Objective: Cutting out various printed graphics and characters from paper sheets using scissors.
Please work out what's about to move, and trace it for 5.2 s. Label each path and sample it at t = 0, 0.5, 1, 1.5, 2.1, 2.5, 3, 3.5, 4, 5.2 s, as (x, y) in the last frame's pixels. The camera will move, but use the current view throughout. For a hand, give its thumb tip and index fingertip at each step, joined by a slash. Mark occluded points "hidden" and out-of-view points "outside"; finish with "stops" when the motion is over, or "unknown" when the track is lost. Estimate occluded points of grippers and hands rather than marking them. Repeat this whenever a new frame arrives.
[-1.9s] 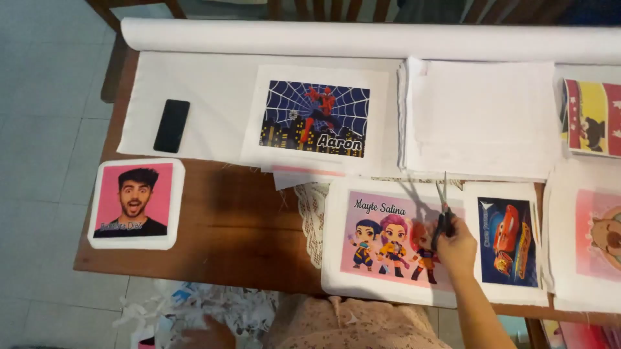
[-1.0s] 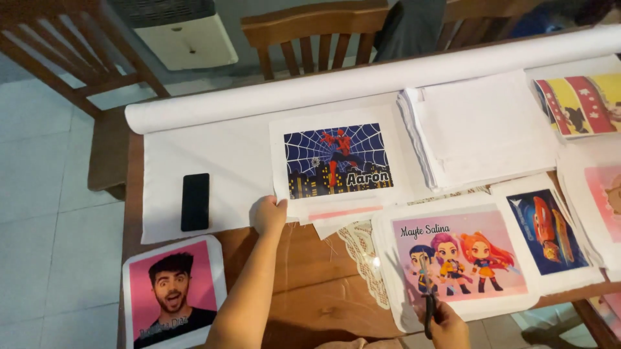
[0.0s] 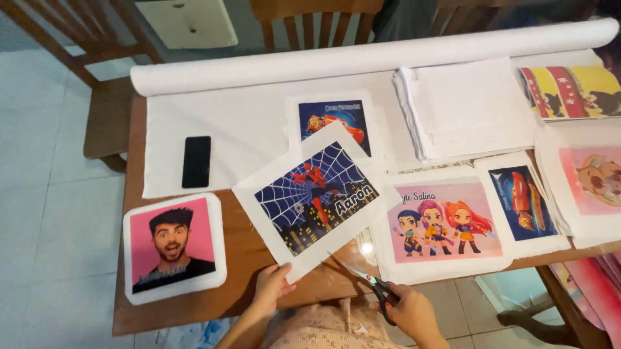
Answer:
black-handled scissors: (372, 280) (351, 313) (315, 309) (309, 303) (309, 302) (307, 299) (303, 296) (299, 294) (297, 290) (287, 277)
left hand: (290, 265)/(291, 265) (292, 270)/(292, 270) (292, 278)/(295, 278) (292, 280)/(294, 280) (293, 281)/(295, 282) (295, 283)/(295, 284) (295, 287)/(295, 289) (296, 290)/(297, 291) (296, 293)/(299, 293) (292, 297)/(297, 292)
right hand: (379, 304)/(385, 287) (348, 335)/(358, 343) (306, 325)/(326, 341) (298, 324)/(315, 333) (297, 323)/(315, 332) (295, 321)/(315, 329) (293, 318)/(309, 325) (298, 314)/(305, 320) (297, 312)/(305, 318) (291, 297)/(293, 307)

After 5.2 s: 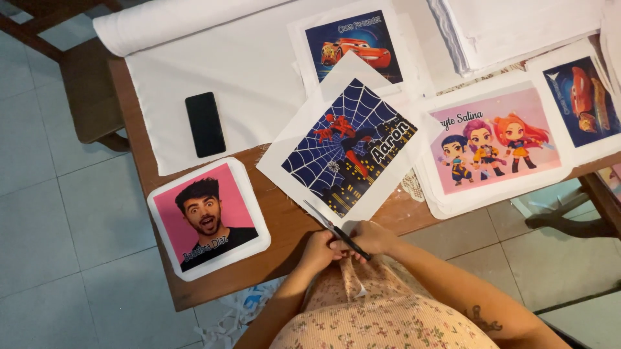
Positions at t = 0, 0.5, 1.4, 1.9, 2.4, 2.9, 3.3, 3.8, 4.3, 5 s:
black-handled scissors: (336, 229) (329, 224) (316, 214) (312, 211) (308, 206) (299, 202) (293, 199) (287, 194) (282, 192) (275, 189)
left hand: (341, 245)/(344, 238) (343, 246)/(346, 244) (346, 244)/(348, 247) (345, 242)/(341, 244) (345, 245)/(342, 248) (346, 246)/(346, 247) (345, 246)/(348, 243) (346, 247)/(349, 244) (347, 247)/(349, 246) (356, 248)/(349, 252)
right hand: (345, 247)/(348, 257) (339, 245)/(343, 252) (328, 234)/(333, 240) (320, 228)/(330, 232) (316, 228)/(324, 229) (305, 222)/(316, 227) (291, 220)/(310, 221) (285, 216)/(304, 218) (286, 211)/(297, 215) (275, 205)/(292, 207)

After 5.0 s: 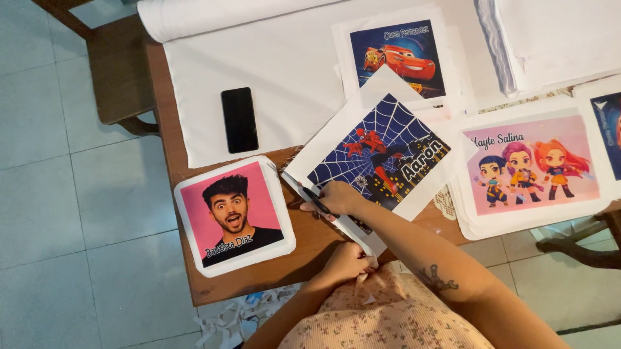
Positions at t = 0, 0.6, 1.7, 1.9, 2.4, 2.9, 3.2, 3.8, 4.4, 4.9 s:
black-handled scissors: (308, 193) (327, 181) (399, 199) (414, 194) (429, 179) (415, 146) (436, 193) (443, 258) (443, 274) (421, 271)
Spider-Man "Aaron" printed sheet: (378, 161) (378, 163) (370, 184) (369, 188) (360, 203) (359, 189) (373, 156) (386, 153) (378, 162) (380, 159)
left hand: (381, 259)/(372, 262) (348, 279)/(342, 285) (319, 212)/(305, 202) (312, 189)/(285, 181) (313, 167)/(298, 168) (332, 142)/(325, 126) (390, 92)/(398, 87) (394, 243)/(395, 215) (355, 252)/(345, 243) (363, 248)/(352, 240)
right hand: (307, 209)/(324, 213) (317, 188)/(330, 197) (411, 227)/(414, 206) (424, 219)/(432, 197) (426, 198)/(440, 182) (426, 165)/(431, 147) (430, 207)/(437, 206) (433, 276)/(442, 278) (445, 295)/(451, 296) (424, 291)/(435, 290)

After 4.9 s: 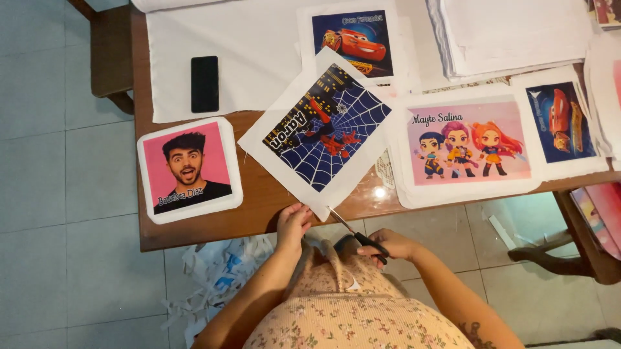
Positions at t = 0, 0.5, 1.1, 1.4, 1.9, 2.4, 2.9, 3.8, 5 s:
black-handled scissors: (357, 235) (355, 235) (355, 233) (354, 232) (363, 236) (348, 229) (347, 229) (348, 230) (340, 224)
left hand: (306, 210)/(299, 205) (315, 211)/(316, 219) (324, 218)/(322, 222) (324, 217)/(321, 222) (323, 217)/(320, 222) (324, 217)/(320, 224) (324, 218)/(321, 224) stops
right hand: (356, 252)/(369, 254) (353, 257)/(369, 256) (356, 257)/(371, 255) (353, 254)/(369, 254) (365, 259)/(377, 258) (348, 251)/(363, 249) (348, 252)/(362, 251) (355, 252)/(364, 253) (337, 248)/(356, 249)

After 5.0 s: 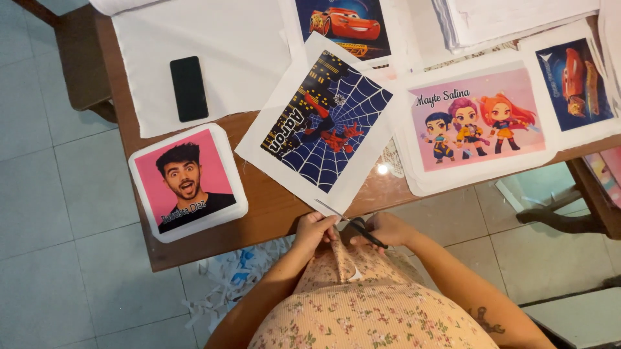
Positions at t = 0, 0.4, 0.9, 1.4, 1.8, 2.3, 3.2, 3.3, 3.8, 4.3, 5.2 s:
black-handled scissors: (351, 222) (349, 220) (342, 218) (336, 216) (332, 214) (325, 211) (315, 204) (312, 203) (308, 201) (303, 200) (292, 195)
left hand: (337, 217)/(333, 227) (338, 218)/(334, 228) (337, 219)/(335, 229) (337, 222)/(337, 230) (338, 222)/(339, 229) (336, 224)/(338, 229) (336, 229)/(339, 237) (338, 229)/(340, 236) (336, 234)/(339, 233) (341, 227)/(333, 233) (337, 232)/(334, 243)
right hand: (352, 247)/(371, 245) (347, 244)/(367, 242) (340, 240)/(358, 237) (342, 236)/(353, 235) (338, 235)/(349, 235) (334, 234)/(344, 239) (328, 225)/(333, 228) (328, 223)/(332, 227) (321, 222)/(327, 224) (315, 217)/(322, 219) (303, 211)/(310, 212)

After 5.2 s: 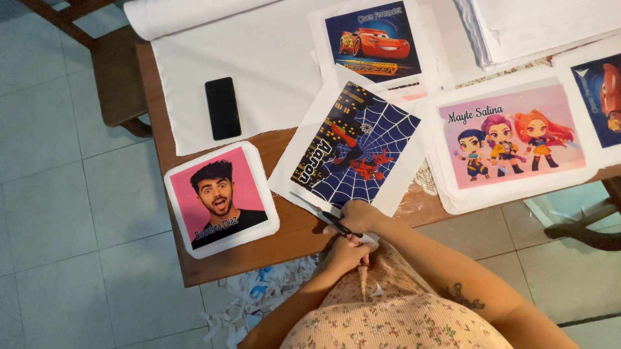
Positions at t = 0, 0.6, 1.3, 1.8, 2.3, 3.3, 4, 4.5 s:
black-handled scissors: (324, 213) (315, 209) (307, 205) (300, 203) (295, 199) (348, 157) (419, 108) (402, 105)
white trimmed strip: hidden hidden (343, 229) (335, 227) (333, 225) (326, 217) hidden hidden
left hand: (369, 251)/(367, 262) (373, 247)/(367, 262) (377, 247)/(369, 260) (377, 248)/(367, 261) (377, 248)/(366, 253) (332, 272)/(330, 279) (289, 174)/(285, 168) (321, 115)/(312, 105)
right hand: (337, 229)/(342, 231) (327, 231)/(335, 229) (323, 225)/(326, 229) (312, 223)/(321, 225) (303, 218)/(314, 218) (335, 171)/(350, 176) (428, 128)/(433, 116) (417, 121)/(420, 112)

